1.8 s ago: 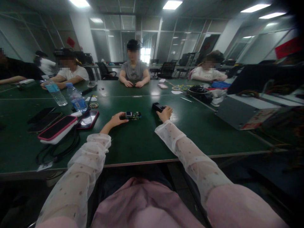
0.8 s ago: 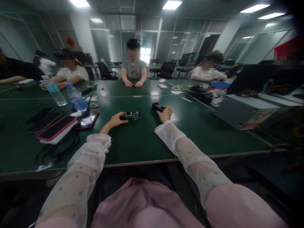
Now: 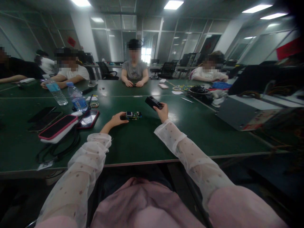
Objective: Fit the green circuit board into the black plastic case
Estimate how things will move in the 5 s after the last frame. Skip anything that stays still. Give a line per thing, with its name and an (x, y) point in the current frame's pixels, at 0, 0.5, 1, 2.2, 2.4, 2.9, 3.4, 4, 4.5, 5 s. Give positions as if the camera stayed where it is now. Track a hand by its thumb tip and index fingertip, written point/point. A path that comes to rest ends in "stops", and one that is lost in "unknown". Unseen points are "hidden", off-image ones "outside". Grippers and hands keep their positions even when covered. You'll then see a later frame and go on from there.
black plastic case: (153, 103) (137, 110) (134, 115) (134, 115) (134, 115) (134, 115) (134, 115) (136, 114) (147, 104) (157, 107)
right hand: (154, 107)/(160, 103) (139, 115)/(141, 107) (138, 120)/(138, 112) (138, 121)/(138, 111) (138, 121)/(138, 111) (138, 121)/(138, 111) (138, 121)/(138, 112) (138, 119)/(139, 111) (147, 109)/(153, 103) (156, 111)/(163, 108)

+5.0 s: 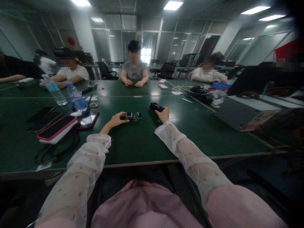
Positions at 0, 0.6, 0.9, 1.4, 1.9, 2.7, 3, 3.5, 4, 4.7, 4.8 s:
black plastic case: (156, 108) (156, 108) (156, 109) (147, 109) (137, 110) (134, 115) stops

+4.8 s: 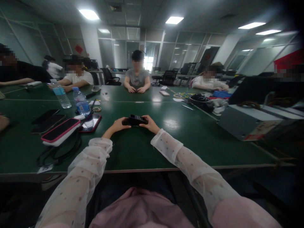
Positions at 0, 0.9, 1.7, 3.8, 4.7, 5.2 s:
black plastic case: (138, 120) (158, 112) (157, 114) (137, 116) (135, 120) (135, 121)
right hand: (140, 125)/(142, 118) (158, 116)/(164, 112) (157, 118)/(164, 112) (141, 121)/(142, 113) (140, 125)/(139, 117) (140, 126)/(139, 117)

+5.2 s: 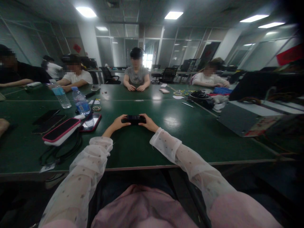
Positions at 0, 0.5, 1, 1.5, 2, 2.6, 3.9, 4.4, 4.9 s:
black plastic case: (135, 119) (135, 119) (135, 119) (137, 117) (151, 106) (161, 112) (159, 113) (144, 110) (137, 115)
right hand: (139, 124)/(139, 116) (139, 125)/(139, 116) (139, 125)/(139, 116) (139, 123)/(141, 115) (151, 111)/(157, 106) (160, 116)/(166, 111) (159, 116)/(165, 111) (146, 114)/(149, 108) (140, 120)/(141, 111)

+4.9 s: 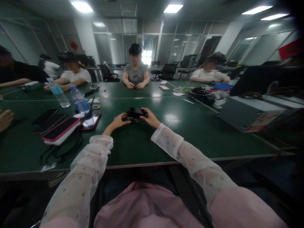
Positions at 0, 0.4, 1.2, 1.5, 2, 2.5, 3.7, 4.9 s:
black plastic case: (137, 113) (135, 117) (135, 117) (135, 117) (137, 116) (141, 108) (164, 109) (163, 109)
right hand: (140, 117)/(141, 109) (139, 122)/(139, 114) (139, 122)/(139, 114) (139, 123)/(139, 114) (140, 122)/(141, 114) (144, 114)/(147, 108) (169, 106)/(173, 106) (164, 112)/(169, 109)

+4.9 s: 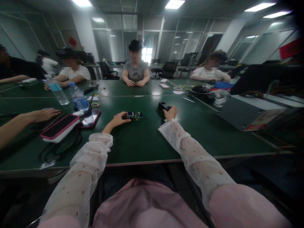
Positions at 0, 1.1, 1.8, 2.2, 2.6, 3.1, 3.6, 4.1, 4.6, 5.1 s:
black plastic case: (163, 107) (137, 113) (135, 115) (135, 115) (136, 115) (136, 115) (136, 116) (136, 116) (137, 114) (140, 109)
right hand: (164, 110)/(169, 107) (140, 118)/(140, 110) unknown

